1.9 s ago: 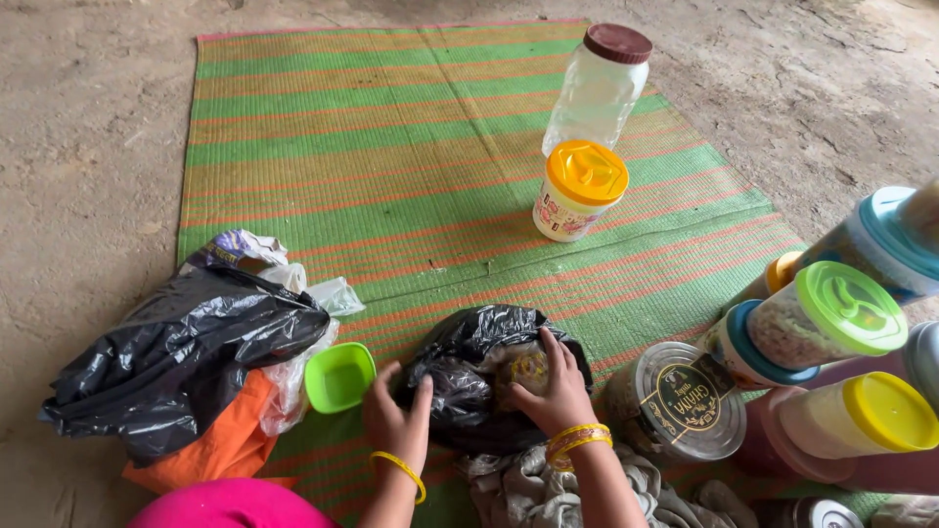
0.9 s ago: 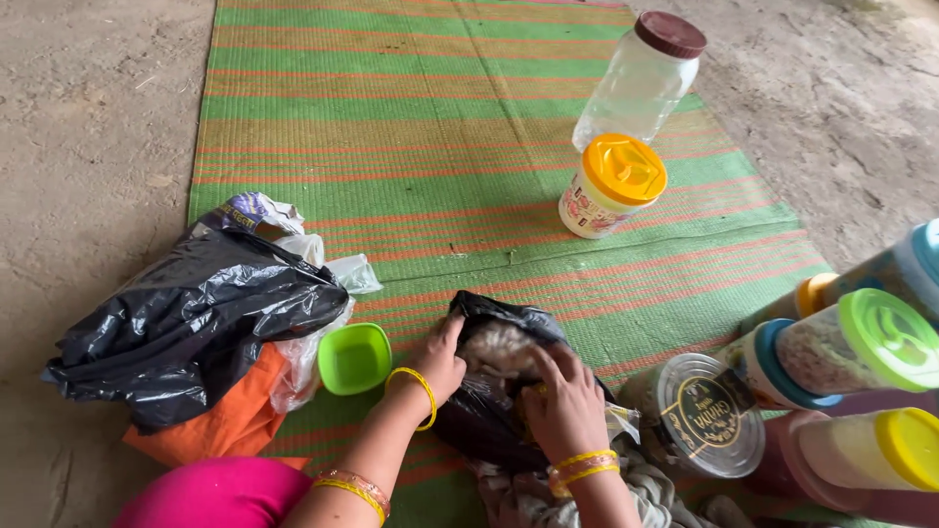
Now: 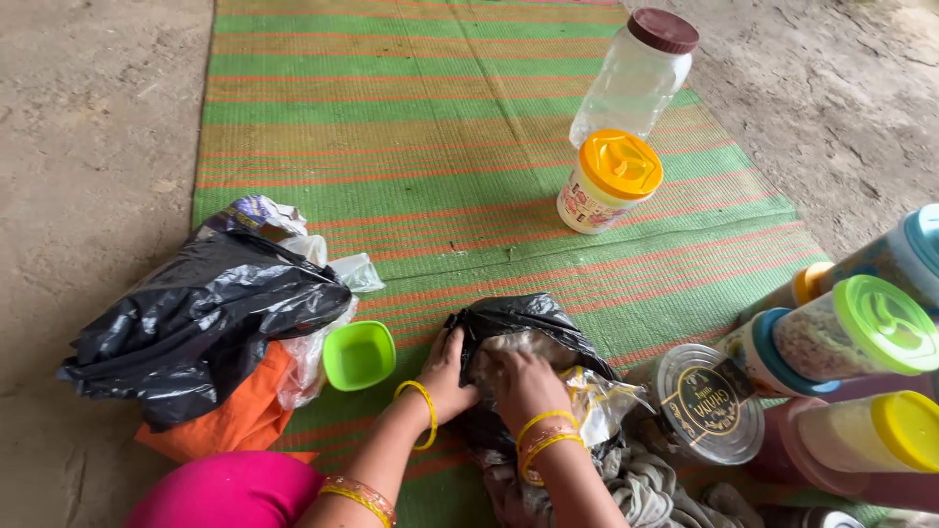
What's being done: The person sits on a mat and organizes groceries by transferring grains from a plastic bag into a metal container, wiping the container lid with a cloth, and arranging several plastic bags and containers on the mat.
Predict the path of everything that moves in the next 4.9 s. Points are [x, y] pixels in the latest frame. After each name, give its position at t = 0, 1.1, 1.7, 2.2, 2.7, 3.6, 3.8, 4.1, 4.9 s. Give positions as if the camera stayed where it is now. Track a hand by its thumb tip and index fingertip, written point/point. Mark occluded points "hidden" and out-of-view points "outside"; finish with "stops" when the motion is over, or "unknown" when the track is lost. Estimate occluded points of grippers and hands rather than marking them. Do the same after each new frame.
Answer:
small black plastic bag: [516, 345] [473, 377] [491, 373] [504, 350] [472, 395] [531, 324] [531, 292] [519, 292] [519, 292]
small knotted clear bag of nuts: [521, 352] [551, 352] [428, 313] stops
large clear bag of pale chunks: hidden hidden hidden [536, 345] [548, 367] [657, 308] [652, 303] [543, 345] [459, 392]
yellow printed food packet: [594, 406] [594, 406] [594, 406] [594, 406] [594, 406] [578, 394] [560, 357] stops
left hand: [475, 397]/[453, 327] [456, 359]/[454, 326] [504, 410]/[501, 377] [499, 366]/[494, 302] [488, 363]/[501, 323] [515, 389]/[485, 326] [506, 316]/[482, 284] [469, 319]/[467, 294] [474, 422]/[474, 385]
right hand: [502, 374]/[504, 360] [581, 351]/[573, 340] [538, 308]/[533, 292] [524, 374]/[542, 327] [569, 374]/[578, 334] [710, 319]/[691, 300] [708, 316]/[687, 290] [597, 322]/[586, 318] [508, 391]/[511, 375]

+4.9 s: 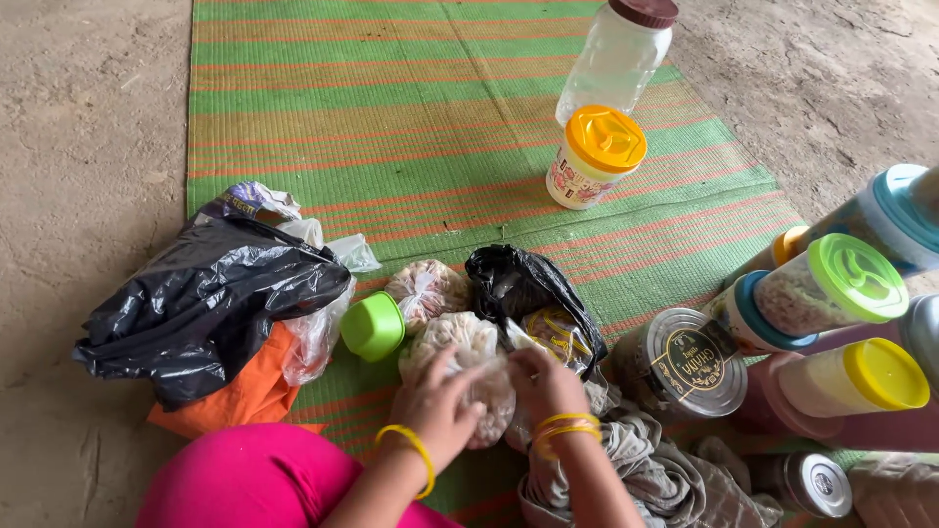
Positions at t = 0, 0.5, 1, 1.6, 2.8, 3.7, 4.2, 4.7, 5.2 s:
small black plastic bag: [525, 290] [544, 282] [586, 264] stops
large clear bag of pale chunks: [462, 374] [479, 364] [492, 337] [499, 333] [531, 293] [575, 345] stops
lavender floral plastic container: [585, 176] [585, 176] [585, 176] [587, 177] [594, 212] [474, 413] [490, 421] [494, 408] [498, 420]
round orange lid: [606, 138] [606, 138] [606, 138] [607, 138] [649, 193] [515, 408] [536, 416] [579, 385] [670, 357]
yellow printed food packet: [558, 337] [590, 316] [606, 299] stops
left hand: [478, 401]/[476, 366] [493, 437]/[510, 371] [509, 404]/[518, 350] [520, 419]/[532, 361] [550, 362]/[560, 309] [492, 467]/[464, 347] [487, 468]/[493, 350] [477, 460]/[468, 340] [467, 460]/[461, 366]
right hand: [510, 372]/[511, 356] [555, 356]/[562, 320] [611, 252]/[607, 243] [626, 176]/[625, 188] [671, 245]/[659, 254] [527, 414]/[536, 397] [508, 429]/[532, 381] [573, 427]/[584, 363] [705, 393]/[693, 379]

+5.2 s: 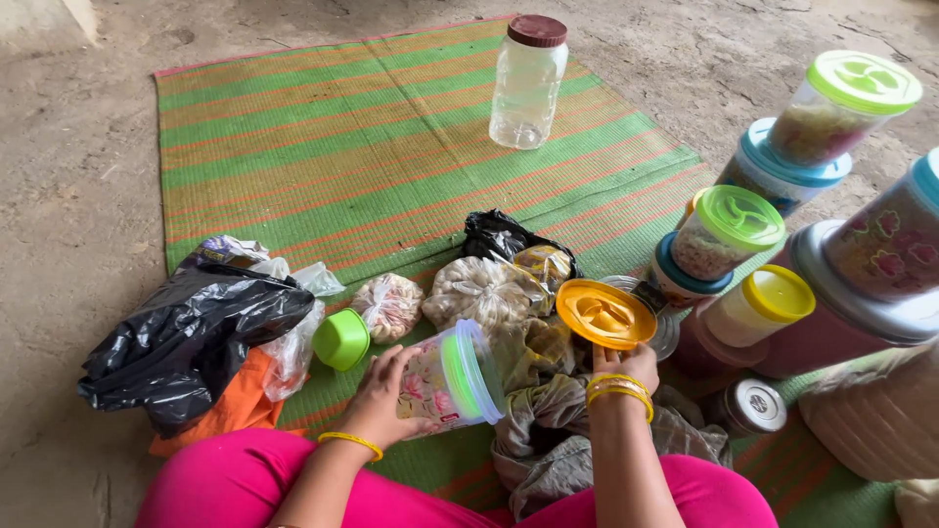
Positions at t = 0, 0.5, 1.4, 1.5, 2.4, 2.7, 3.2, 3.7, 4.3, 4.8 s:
lavender floral plastic container: [445, 380] [433, 389] [412, 383] [416, 386] [415, 345] [417, 364] [421, 357] [436, 333] [445, 327] [416, 341]
small empty container with green lid: [452, 377] [460, 386] [496, 331] [517, 356] [440, 408] stops
left hand: [433, 428]/[416, 347] [423, 405]/[410, 345] [378, 360]/[386, 330] [379, 361]/[392, 331] [298, 334]/[333, 310] [299, 340]/[344, 324] [306, 341]/[354, 333] [309, 340]/[363, 334] [318, 339]/[378, 331] [320, 330]/[386, 317]
right hand: [642, 341]/[634, 332] [462, 395]/[456, 370] [546, 337]/[561, 315] [553, 333]/[557, 322] [473, 363]/[480, 329] [471, 367]/[481, 337] [475, 363]/[485, 335] [485, 358]/[496, 328] [491, 352]/[499, 328] [462, 358]/[475, 335]

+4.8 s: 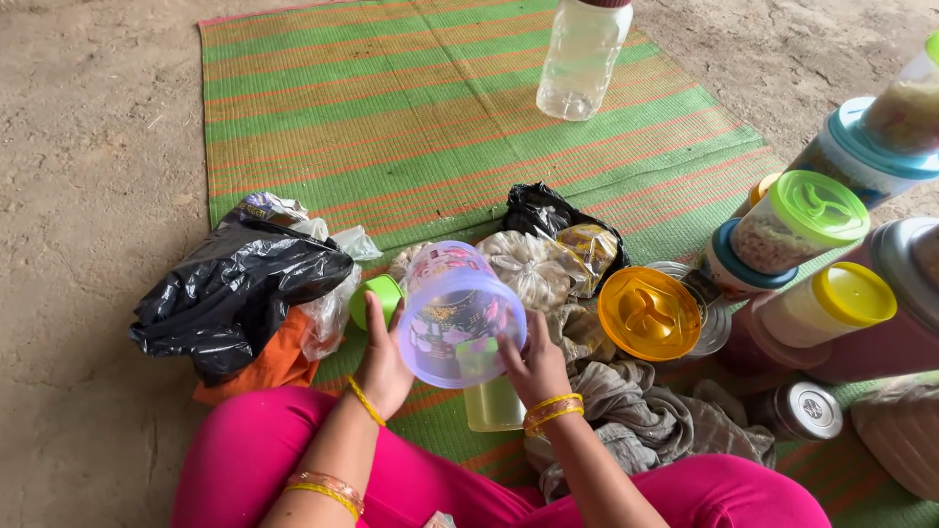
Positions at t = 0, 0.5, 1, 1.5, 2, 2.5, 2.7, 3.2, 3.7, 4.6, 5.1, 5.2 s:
small green square bowl: [377, 301] [382, 299] [427, 329] [432, 326] [436, 323] [441, 320] [414, 317] [362, 318] [360, 309] stops
lavender floral plastic container: [456, 315] [496, 285] [509, 273] [484, 305] [493, 310] [544, 278] [535, 278] [520, 285] [465, 312] [422, 308] [427, 306] [431, 309]
small empty container with green lid: [493, 389] [493, 389] [493, 389] [493, 389] [493, 389] [493, 389] [493, 389] [493, 389] [493, 389] [500, 384] [562, 269] [565, 259]
left hand: [363, 297]/[426, 289] [417, 312]/[381, 275] [402, 320]/[401, 298] [427, 310]/[451, 302] [429, 316]/[445, 302] [415, 326]/[423, 310] [395, 332]/[394, 322] [356, 322]/[329, 334] [409, 303]/[397, 262] [373, 318]/[369, 270] [374, 312]/[372, 267] [383, 312]/[381, 266]
right hand: [503, 336]/[517, 314] [533, 330]/[544, 304] [522, 326]/[568, 278] [525, 332]/[544, 292] [541, 334]/[557, 299] [548, 320]/[529, 318] [545, 326]/[528, 312] [537, 329]/[520, 323] [479, 353]/[479, 333] [501, 362]/[530, 343] [585, 293]/[614, 281] [581, 287]/[613, 274]

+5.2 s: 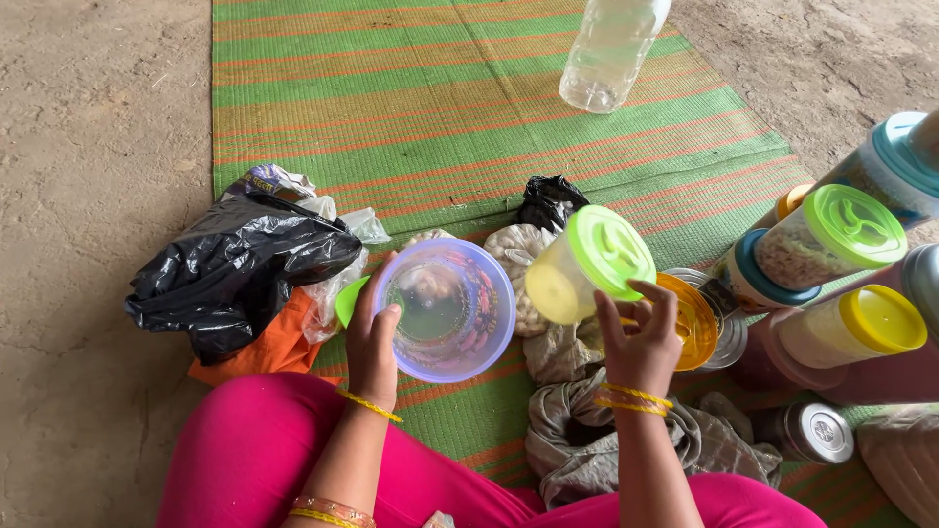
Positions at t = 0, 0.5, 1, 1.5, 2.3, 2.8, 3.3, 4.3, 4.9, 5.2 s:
lavender floral plastic container: [442, 308] [485, 343] [496, 339] [496, 346] [511, 380] [528, 398] [516, 373] [512, 315] [475, 387] [490, 381]
small empty container with green lid: [590, 267] [508, 185] [491, 176] stops
grey cloth: [602, 433] [602, 433] [602, 433] [622, 418] [645, 382] [607, 383] [627, 390] [595, 386] [600, 387] [620, 387]
left hand: [391, 308]/[391, 259] [451, 323]/[460, 286] [462, 315]/[469, 286] [454, 318]/[439, 271] [490, 336]/[476, 334] [514, 357]/[506, 355] [497, 324]/[488, 330] [471, 323]/[464, 310] [456, 295]/[458, 308] [411, 287]/[426, 337]
right hand: [600, 296]/[634, 285] [512, 221]/[534, 201] [514, 219]/[518, 198] [564, 407]/[569, 389] [659, 352]/[664, 333] [562, 325]/[573, 309] [546, 342]/[543, 320] [495, 341]/[490, 312] [482, 336]/[481, 290] [537, 307]/[531, 291]

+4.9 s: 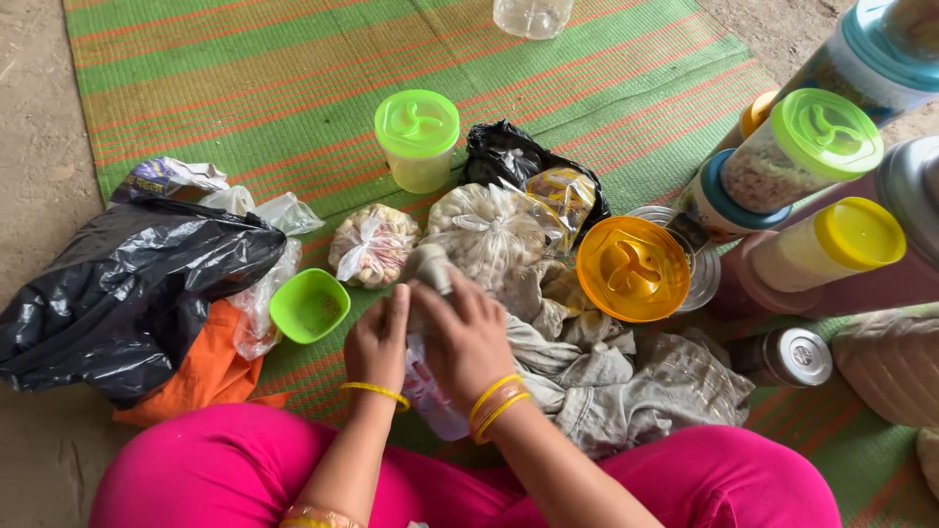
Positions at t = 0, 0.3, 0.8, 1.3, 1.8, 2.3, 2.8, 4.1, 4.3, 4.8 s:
lavender floral plastic container: [436, 384] [451, 375] [433, 360] [435, 309] [426, 286] [427, 326] [436, 343] [433, 343] [438, 341] [441, 344]
grey cloth: [565, 374] [592, 359] [588, 355] [590, 355] [610, 376] [623, 383] [549, 359] [565, 379] [567, 389] [576, 396]
left hand: [396, 289]/[406, 298] [343, 287]/[373, 338] [320, 286]/[366, 313] [336, 288]/[377, 269] [321, 283]/[389, 262] [354, 321]/[378, 273] [407, 311]/[411, 269] [424, 302]/[439, 281] [432, 309]/[447, 289] [435, 313]/[454, 293]
right hand: [431, 333]/[420, 282] [491, 284]/[484, 265] [484, 298]/[473, 289] [527, 276]/[525, 254] [529, 281]/[516, 282] [505, 308]/[514, 284] [548, 303]/[557, 287] [409, 333]/[411, 319] [422, 318]/[429, 307] [422, 314]/[418, 306]

